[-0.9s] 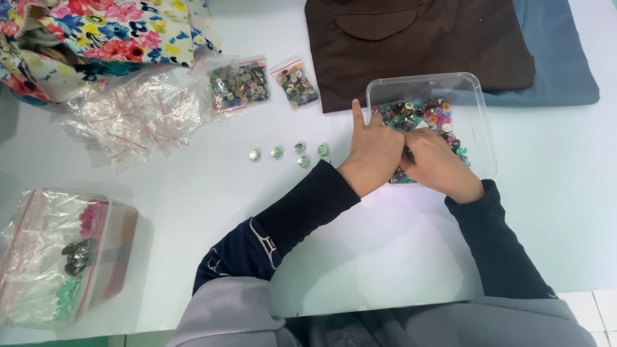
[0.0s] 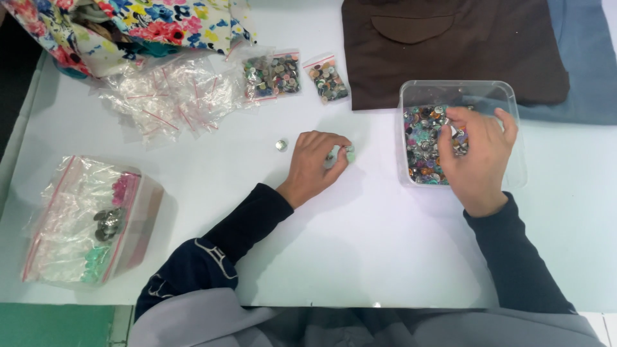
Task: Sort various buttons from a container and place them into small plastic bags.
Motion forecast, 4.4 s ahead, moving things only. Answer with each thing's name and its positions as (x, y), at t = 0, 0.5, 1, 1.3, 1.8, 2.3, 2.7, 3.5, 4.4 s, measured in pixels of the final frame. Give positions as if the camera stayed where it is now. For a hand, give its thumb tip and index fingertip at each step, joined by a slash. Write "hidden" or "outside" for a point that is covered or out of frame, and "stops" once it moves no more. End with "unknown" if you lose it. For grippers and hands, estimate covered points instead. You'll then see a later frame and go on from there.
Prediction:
shiny pale green button: (349, 149) hidden hidden hidden (275, 158) (280, 155) stops
shiny pale green button: (446, 120) (324, 192) (303, 158) (302, 158) (299, 156) (308, 152) stops
left hand: (343, 150)/(348, 147) (291, 169)/(294, 166) (289, 165)/(288, 160) (286, 167)/(284, 164) (282, 162)/(281, 158) (282, 162)/(281, 156) (325, 187)/(330, 180) (412, 157)/(414, 160) (423, 154)/(436, 132)
right hand: (448, 125)/(449, 116) (330, 197)/(328, 197) (307, 162)/(306, 162) (307, 167)/(305, 165) (307, 170)/(303, 162) (313, 173)/(306, 165) (349, 211)/(338, 211) (437, 170)/(435, 150) (447, 148)/(444, 138)

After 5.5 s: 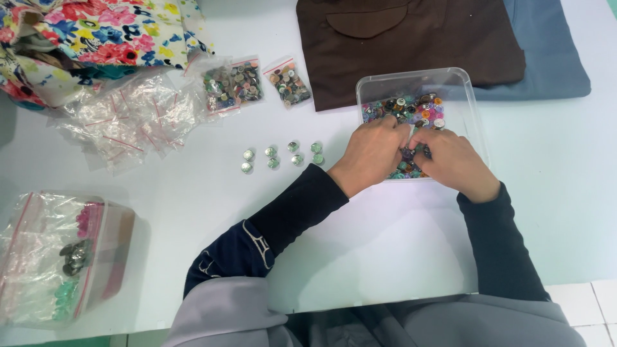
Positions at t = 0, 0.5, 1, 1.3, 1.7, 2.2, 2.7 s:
shiny pale green button: hidden hidden hidden (381, 141) (300, 151) (232, 169) (231, 169)
shiny pale green button: hidden hidden hidden (446, 102) (350, 166) (253, 184) (235, 158)
left hand: (395, 147)/(396, 146) (391, 149)/(394, 149) (394, 147)/(396, 149) (393, 137)/(385, 138) (305, 156)/(304, 142) (235, 172)/(229, 165) (236, 174)/(234, 168)
right hand: (414, 156)/(412, 148) (410, 155)/(411, 150) (427, 132)/(419, 129) (454, 106)/(446, 98) (355, 170)/(348, 169) (256, 186)/(256, 182) (237, 160)/(238, 157)

